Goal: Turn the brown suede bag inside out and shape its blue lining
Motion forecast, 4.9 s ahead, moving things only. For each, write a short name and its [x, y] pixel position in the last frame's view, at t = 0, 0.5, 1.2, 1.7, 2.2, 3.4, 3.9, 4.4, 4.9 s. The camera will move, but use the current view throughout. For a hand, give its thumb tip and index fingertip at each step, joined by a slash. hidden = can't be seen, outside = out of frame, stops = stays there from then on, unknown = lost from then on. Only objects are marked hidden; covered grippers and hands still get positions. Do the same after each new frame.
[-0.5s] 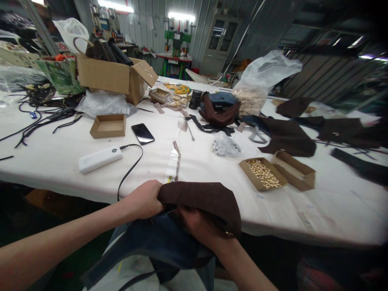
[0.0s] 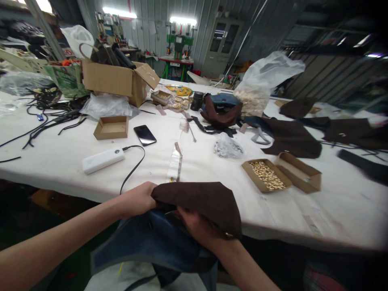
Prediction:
brown suede bag with blue lining: [180, 220] [178, 221] [178, 227] [182, 229] [179, 228] [176, 230] [176, 230] [172, 232] [173, 235]
left hand: [164, 209]/[170, 208] [169, 207]/[176, 201] [170, 218]/[171, 211] [164, 225]/[159, 222] [158, 211]/[154, 213] [152, 223]/[165, 212] [149, 214]/[155, 209] [149, 218]/[150, 208] [150, 223]/[147, 222]
right hand: [178, 210]/[174, 198] [180, 210]/[176, 200] [183, 214]/[178, 208] [185, 216]/[173, 207] [182, 216]/[172, 207] [176, 220]/[171, 208] [174, 218]/[168, 210] [173, 218]/[166, 209] [171, 220]/[167, 211]

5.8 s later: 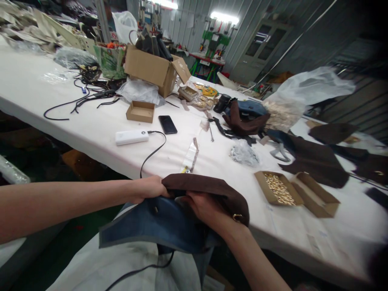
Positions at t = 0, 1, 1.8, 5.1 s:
brown suede bag with blue lining: [185, 210] [186, 208] [185, 207] [219, 198]
left hand: [173, 199]/[174, 197] [168, 194]/[166, 193] [167, 196]/[167, 196] [224, 171]/[210, 178]

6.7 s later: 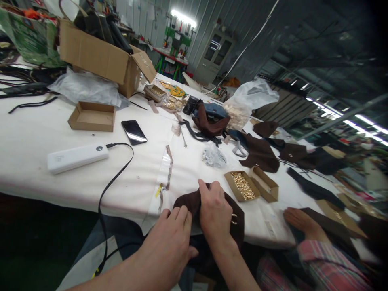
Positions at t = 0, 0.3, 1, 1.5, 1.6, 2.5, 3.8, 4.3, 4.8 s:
brown suede bag with blue lining: [199, 226] [197, 222] [202, 223] [203, 230] [204, 233] [203, 245] [199, 250] [207, 240] [204, 240]
left hand: [197, 249]/[193, 222] [192, 248]/[192, 220] [189, 248]/[196, 237] [184, 233]/[192, 209] [184, 229]/[192, 212] [188, 242]/[215, 226] [182, 245]/[199, 236] [199, 236]/[202, 230] [192, 227]/[199, 234]
right hand: [207, 192]/[202, 180] [198, 193]/[198, 197] [189, 202]/[184, 199] [204, 220]/[196, 218] [206, 222]/[198, 220] [218, 240]/[209, 237] [213, 244]/[203, 241] [225, 238]/[217, 237] [221, 237]/[212, 233]

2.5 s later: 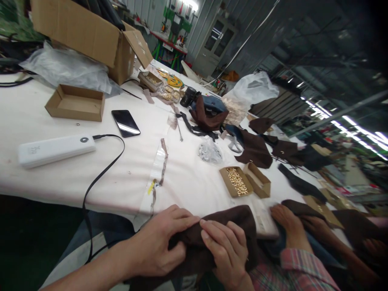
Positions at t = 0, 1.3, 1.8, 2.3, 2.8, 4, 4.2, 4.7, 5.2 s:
brown suede bag with blue lining: [197, 247] [193, 254] [202, 245] [199, 244] [200, 252] [203, 250] [198, 248] [207, 260] [209, 264]
left hand: [181, 245]/[212, 228] [175, 248]/[193, 238] [194, 240]/[197, 233] [187, 229]/[193, 237] [189, 243]/[204, 234] [187, 231]/[196, 240] [188, 230]/[195, 238] [196, 237]/[211, 234] [197, 250]/[191, 257]
right hand: [213, 241]/[203, 237] [208, 247]/[198, 243] [222, 242]/[213, 241] [218, 240]/[208, 237] [218, 248]/[212, 248] [224, 253]/[211, 239] [221, 247]/[205, 221] [230, 256]/[213, 237] [230, 269]/[211, 241]

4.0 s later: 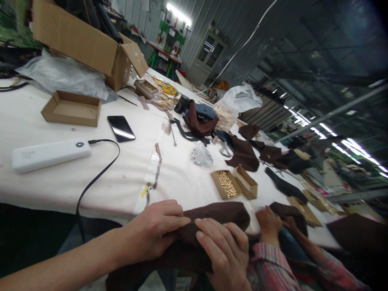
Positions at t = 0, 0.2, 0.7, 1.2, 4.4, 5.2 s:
brown suede bag with blue lining: [191, 244] [187, 243] [194, 252] [196, 255] [212, 208] [211, 206]
left hand: [177, 228]/[186, 235] [178, 227]/[185, 234] [185, 233]/[198, 229] [186, 244]/[181, 250] [202, 181]/[195, 180] [235, 188]/[235, 185]
right hand: [209, 245]/[199, 234] [206, 240]/[193, 218] [214, 247]/[200, 232] [213, 258]/[198, 235] [200, 191]/[194, 184] unknown

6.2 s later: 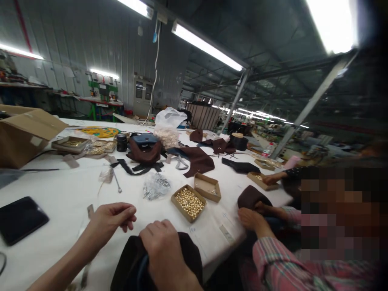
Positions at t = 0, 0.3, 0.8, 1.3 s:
brown suede bag with blue lining: [155, 265] [142, 270] [133, 268] [134, 273]
left hand: [140, 207]/[138, 213] [144, 217]/[147, 218] [139, 229]/[144, 231] [139, 238]/[146, 239]
right hand: [153, 235]/[156, 233] [152, 238]/[144, 230] [142, 246]/[138, 237] [151, 255]/[144, 242]

